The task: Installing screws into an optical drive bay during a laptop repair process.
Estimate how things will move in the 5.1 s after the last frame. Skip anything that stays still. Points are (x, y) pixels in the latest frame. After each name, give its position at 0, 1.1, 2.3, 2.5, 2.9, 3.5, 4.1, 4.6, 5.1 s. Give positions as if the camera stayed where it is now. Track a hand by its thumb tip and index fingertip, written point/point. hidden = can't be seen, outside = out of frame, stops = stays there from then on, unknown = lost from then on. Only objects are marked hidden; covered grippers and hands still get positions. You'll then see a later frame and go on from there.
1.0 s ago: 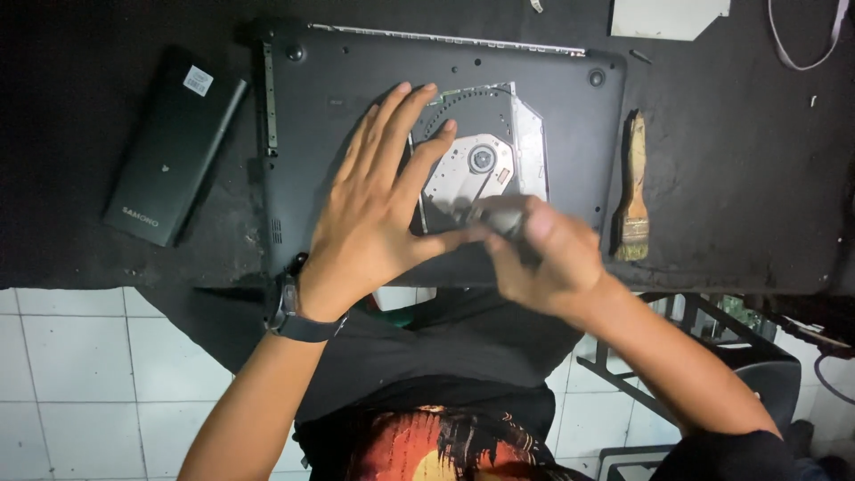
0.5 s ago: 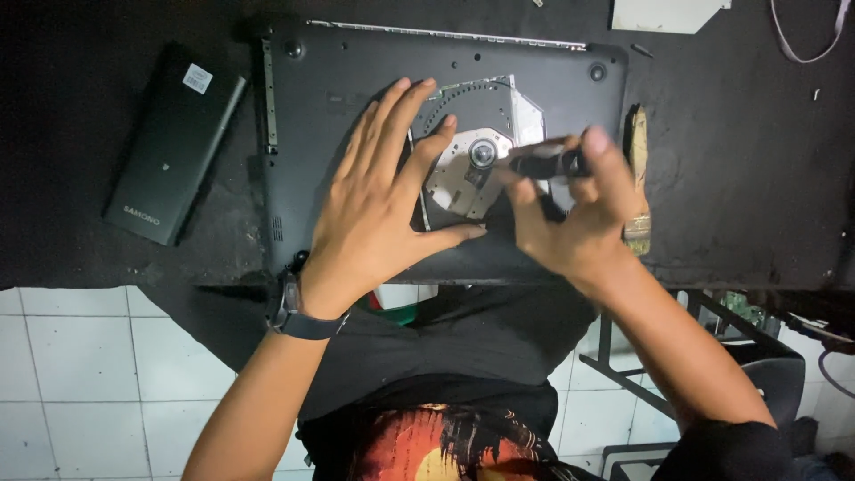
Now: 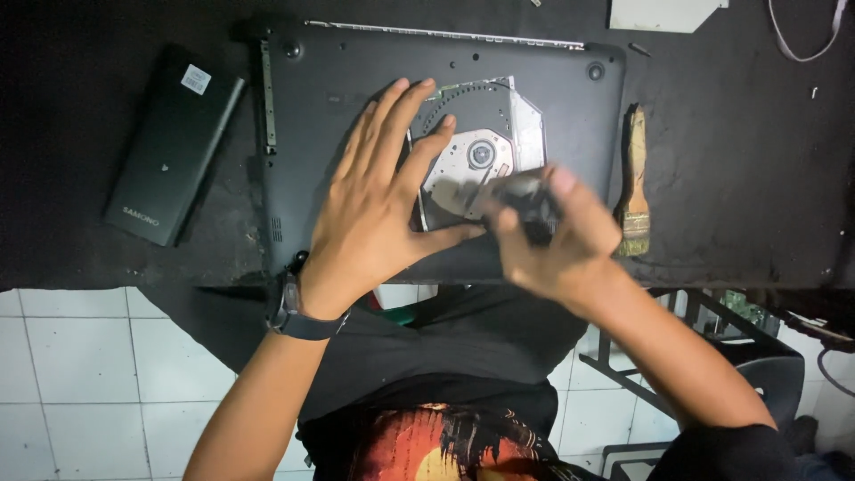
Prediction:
black and white screwdriver: (526, 200) (569, 175) (536, 191) (552, 163) (731, 189) (695, 163) (660, 167) stops
laptop optical drive: (478, 152) (479, 152) (478, 151) (477, 150) (486, 155) (495, 168) (500, 169) (498, 176) (489, 169)
left hand: (487, 232)/(455, 119) (483, 230)/(459, 119) (484, 229)/(457, 116) (484, 230)/(460, 118) (490, 233)/(463, 119) (488, 233)/(502, 140) (491, 227)/(482, 169) (492, 234)/(476, 186) (492, 228)/(505, 141)
right hand: (503, 197)/(550, 174) (522, 171)/(631, 157) (504, 194)/(557, 182) (522, 162)/(591, 160) (719, 200)/(824, 163) (700, 184)/(774, 145) (524, 320)/(531, 312) stops

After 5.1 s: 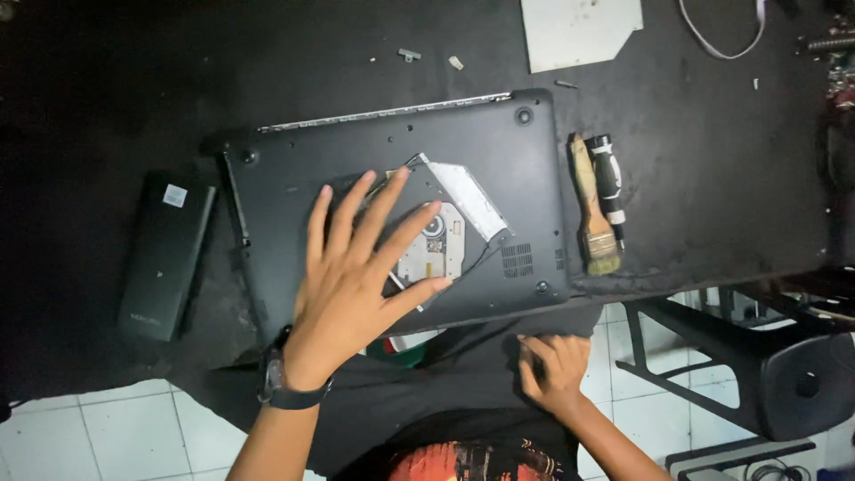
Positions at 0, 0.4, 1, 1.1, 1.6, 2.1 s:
left hand: (446, 280)/(438, 203) (445, 283)/(418, 236) (440, 273)/(433, 226) (441, 276)/(396, 228) (435, 273)/(387, 246) (427, 280)/(394, 243)

